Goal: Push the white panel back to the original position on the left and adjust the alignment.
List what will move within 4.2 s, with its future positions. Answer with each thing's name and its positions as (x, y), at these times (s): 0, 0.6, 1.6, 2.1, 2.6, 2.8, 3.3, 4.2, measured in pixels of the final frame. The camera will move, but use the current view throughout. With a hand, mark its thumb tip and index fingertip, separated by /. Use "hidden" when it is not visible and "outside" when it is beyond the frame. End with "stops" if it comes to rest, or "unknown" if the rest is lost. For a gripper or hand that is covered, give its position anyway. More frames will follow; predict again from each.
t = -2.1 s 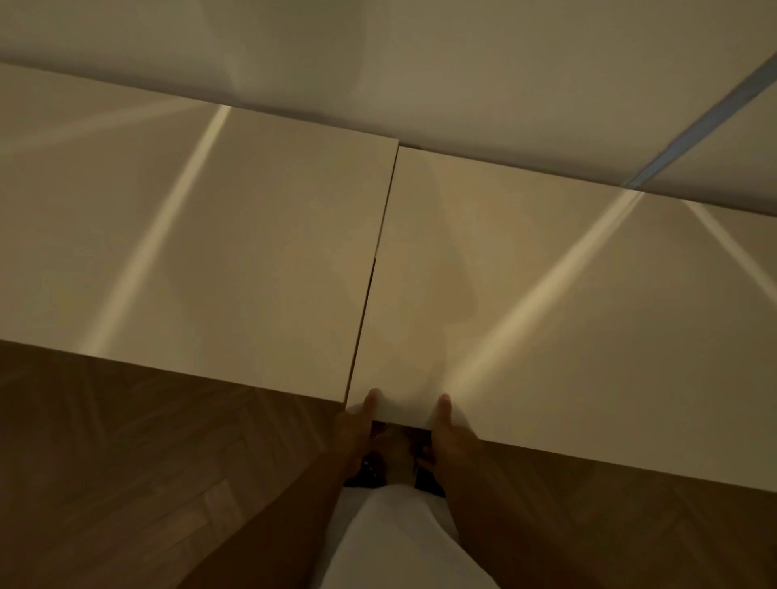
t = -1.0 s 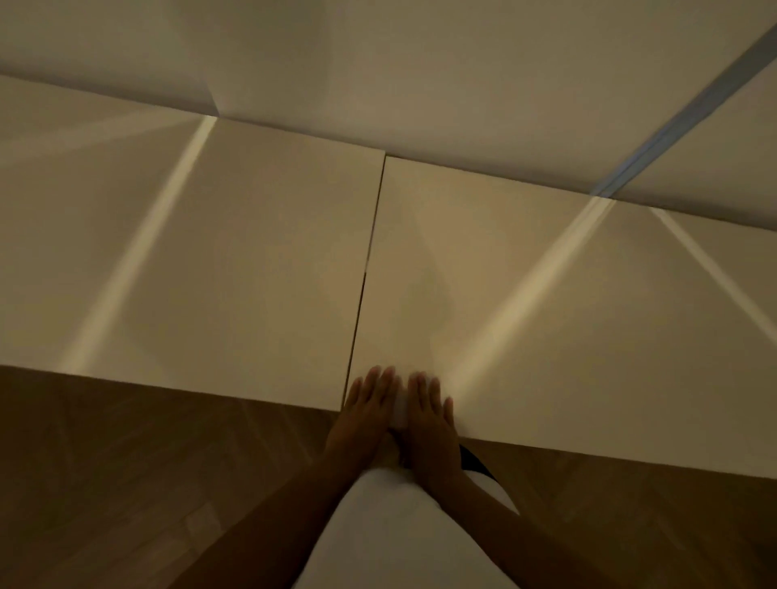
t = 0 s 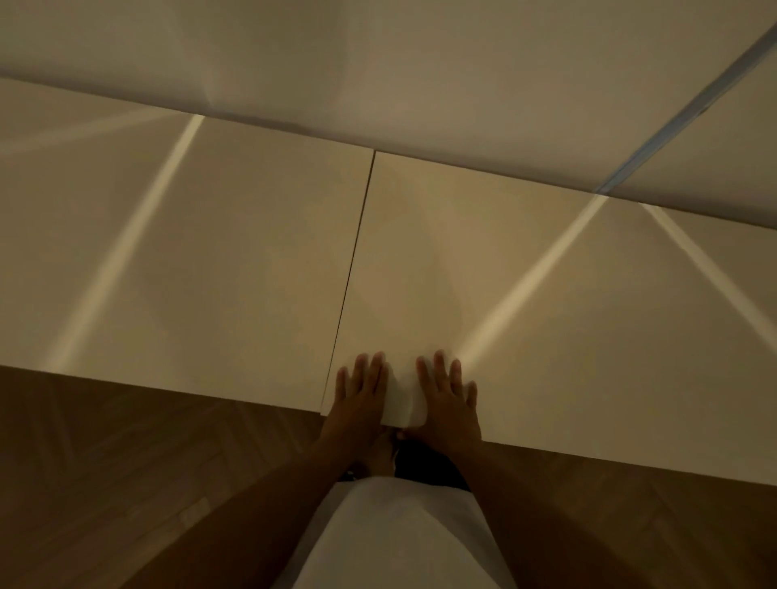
white rectangular panel: (589, 322) (590, 322) (606, 315) (604, 317) (630, 319) (630, 318) (633, 319) (626, 318)
left hand: (391, 424)/(382, 364) (409, 428)/(392, 363) (649, 464)/(645, 408) (718, 459)/(691, 402) outside/(765, 428) outside/(776, 430) outside/(775, 428) (776, 485)/(775, 422)
right hand: (392, 428)/(425, 357) (404, 430)/(436, 363) (667, 472)/(693, 413) (756, 464)/outside outside outside outside outside

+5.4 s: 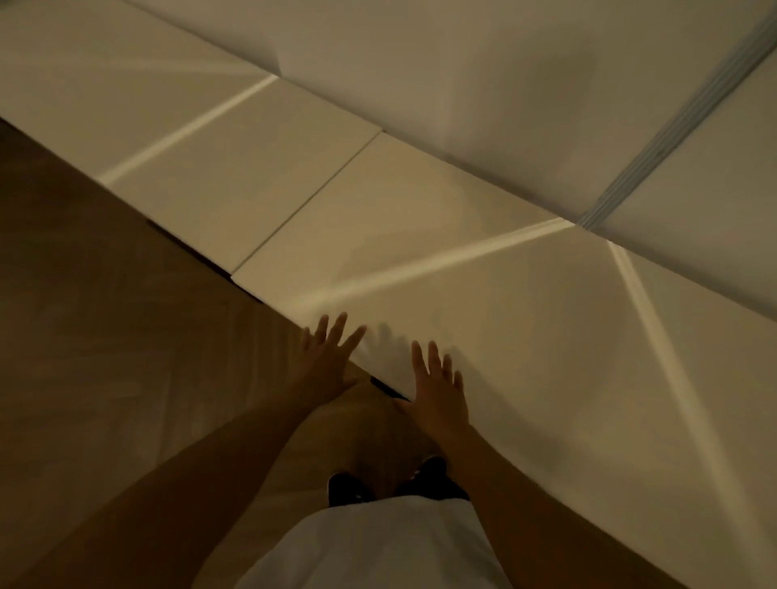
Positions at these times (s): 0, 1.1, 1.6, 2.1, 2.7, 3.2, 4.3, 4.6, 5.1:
white rectangular panel: (552, 330) (552, 330) (506, 329) stops
left hand: (362, 384)/(361, 326) (325, 306)/(334, 264) (291, 299)/(314, 259) (288, 310)/(311, 269) (282, 312)/(302, 261) (271, 312)/(291, 273) (303, 303)/(316, 266) (299, 294)/(312, 262) (363, 241)/(362, 222)
right hand: (390, 397)/(418, 342) (333, 309)/(369, 268) (292, 288)/(338, 255) (281, 304)/(327, 266) (278, 311)/(329, 272) (281, 303)/(321, 282) (298, 300)/(330, 276) (315, 288)/(352, 267) (372, 244)/(396, 232)

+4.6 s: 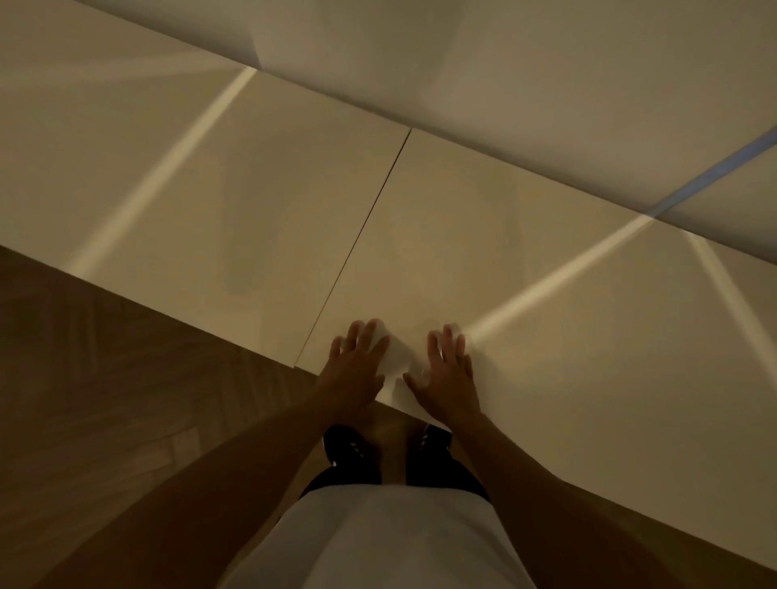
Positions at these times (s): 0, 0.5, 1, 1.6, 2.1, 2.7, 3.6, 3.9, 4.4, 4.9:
white rectangular panel: (597, 346) (597, 346) (597, 346) (562, 324) (544, 311) (541, 307) (553, 335) (549, 348) (531, 348) (535, 350)
left hand: (382, 378)/(385, 334) (453, 306)/(438, 276) (469, 191)/(460, 172) (475, 154)/(472, 149) (476, 150)/(466, 154) (466, 154)/(463, 153) (381, 315)/(380, 284) (362, 372)/(361, 339) (345, 381)/(352, 347) (344, 383)/(355, 344)
right hand: (403, 371)/(436, 331) (464, 308)/(481, 282) (475, 200)/(496, 186) (490, 161)/(499, 160) (485, 160)/(493, 162) (475, 162)/(486, 158) (385, 310)/(397, 279) (366, 360)/(379, 328) (340, 387)/(369, 341) (337, 385)/(366, 340)

